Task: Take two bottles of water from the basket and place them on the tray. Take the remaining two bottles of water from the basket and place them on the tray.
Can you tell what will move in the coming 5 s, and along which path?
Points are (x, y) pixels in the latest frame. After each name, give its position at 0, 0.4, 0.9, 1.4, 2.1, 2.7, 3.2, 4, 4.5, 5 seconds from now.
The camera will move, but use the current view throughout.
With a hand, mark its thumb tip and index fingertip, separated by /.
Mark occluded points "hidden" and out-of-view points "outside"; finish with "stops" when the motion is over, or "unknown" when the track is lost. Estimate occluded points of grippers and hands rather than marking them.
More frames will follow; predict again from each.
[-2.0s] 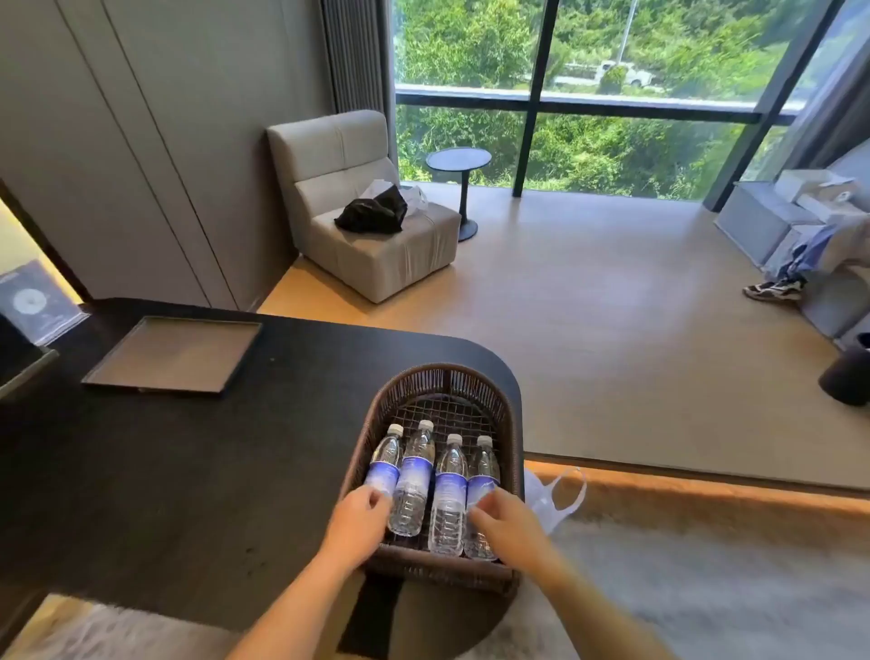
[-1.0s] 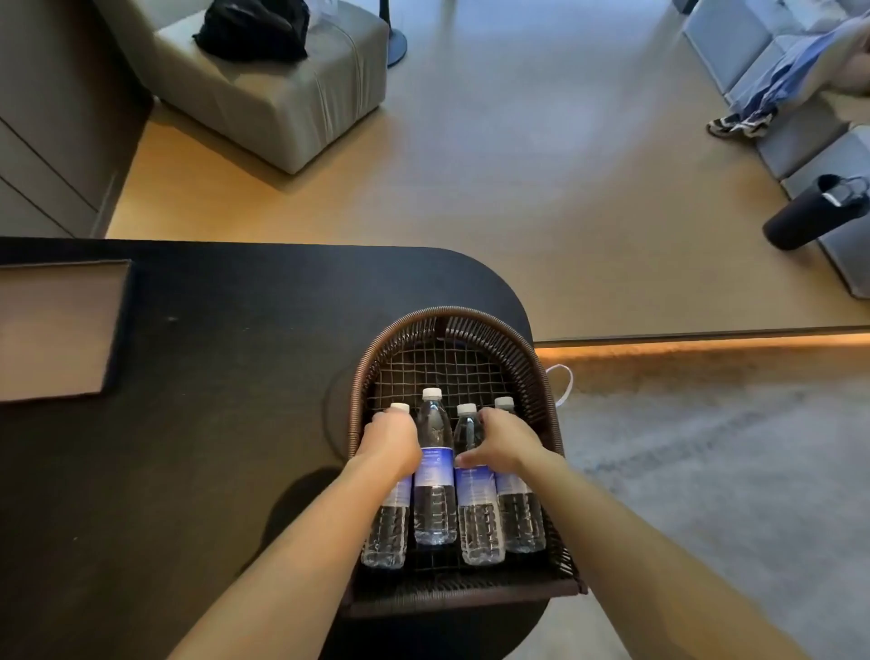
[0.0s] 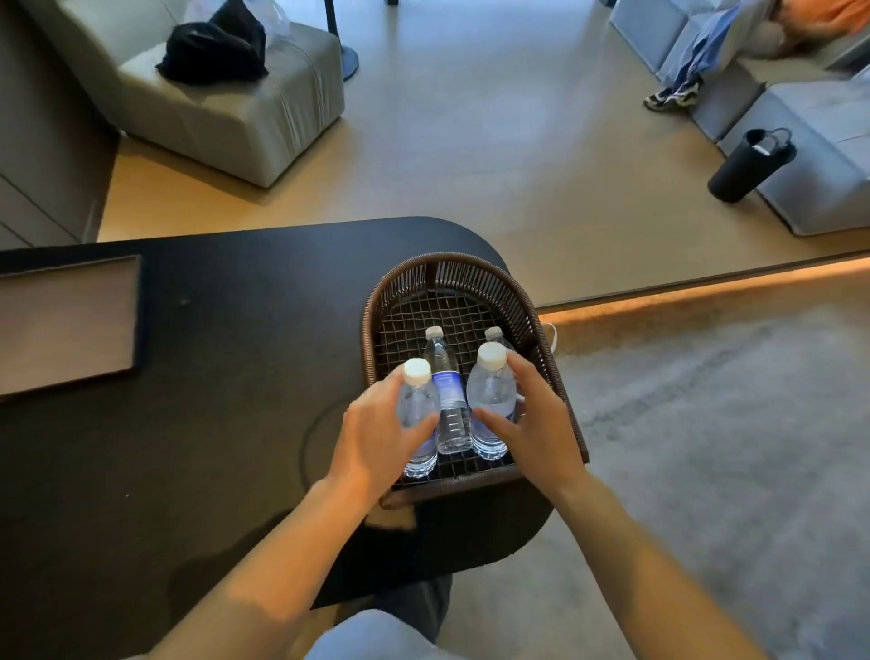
clear water bottle with blue label: (419, 419) (345, 438) (51, 468) outside outside outside outside stops
clear water bottle with blue label: (491, 401) (414, 422) (152, 430) outside outside outside outside stops
left hand: (448, 413)/(428, 378) (372, 442)/(332, 370) (54, 469)/outside outside outside outside outside outside (105, 438)/(109, 414) (364, 430)/(360, 408)
right hand: (472, 411)/(496, 349) (387, 442)/(418, 360) (128, 444)/(105, 368) outside outside outside outside outside/(27, 285) (192, 422)/(224, 397) (420, 423)/(440, 418)

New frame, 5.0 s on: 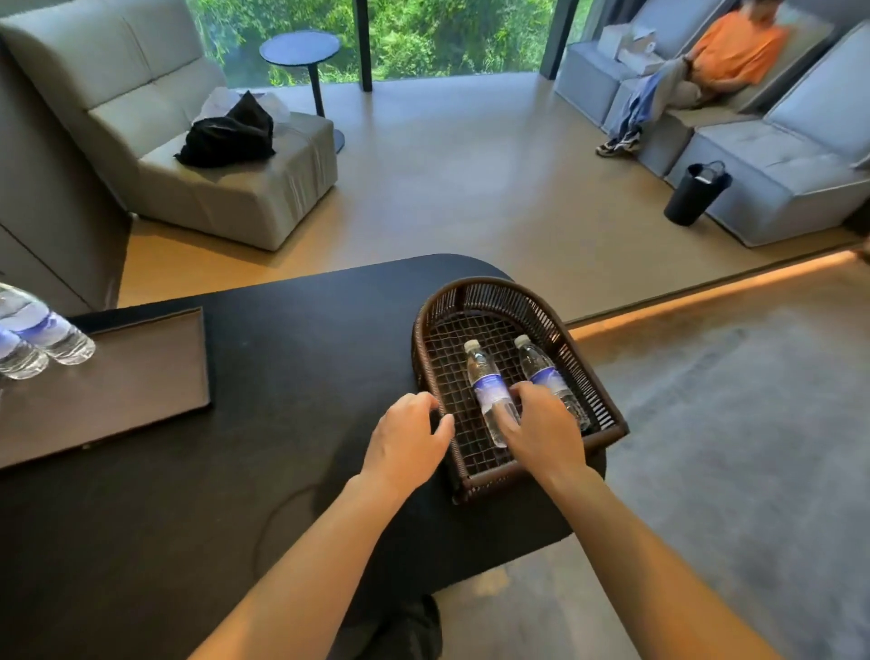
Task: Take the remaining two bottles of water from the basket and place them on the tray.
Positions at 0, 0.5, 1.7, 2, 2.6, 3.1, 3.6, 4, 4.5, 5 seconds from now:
clear water bottle with blue label: (491, 392) (491, 395) (495, 407) (498, 405) (462, 421) (294, 491) (92, 495) outside outside outside
clear water bottle with blue label: (549, 382) (543, 393) (540, 411) (550, 404) (532, 400) (392, 430) (227, 434) (137, 406) (93, 375) (92, 364)
left hand: (451, 412)/(440, 399) (492, 366)/(476, 365) (506, 369)/(491, 348) (514, 383)/(494, 352) (487, 422)/(456, 367) (312, 496)/(271, 447) (84, 490)/(32, 457) outside outside outside
right hand: (494, 402)/(508, 399) (531, 363)/(546, 367) (525, 368)/(538, 353) (539, 377)/(554, 349) (519, 422)/(550, 369) (353, 480)/(373, 413) (141, 474)/(142, 412) (18, 419)/(37, 366) outside outside

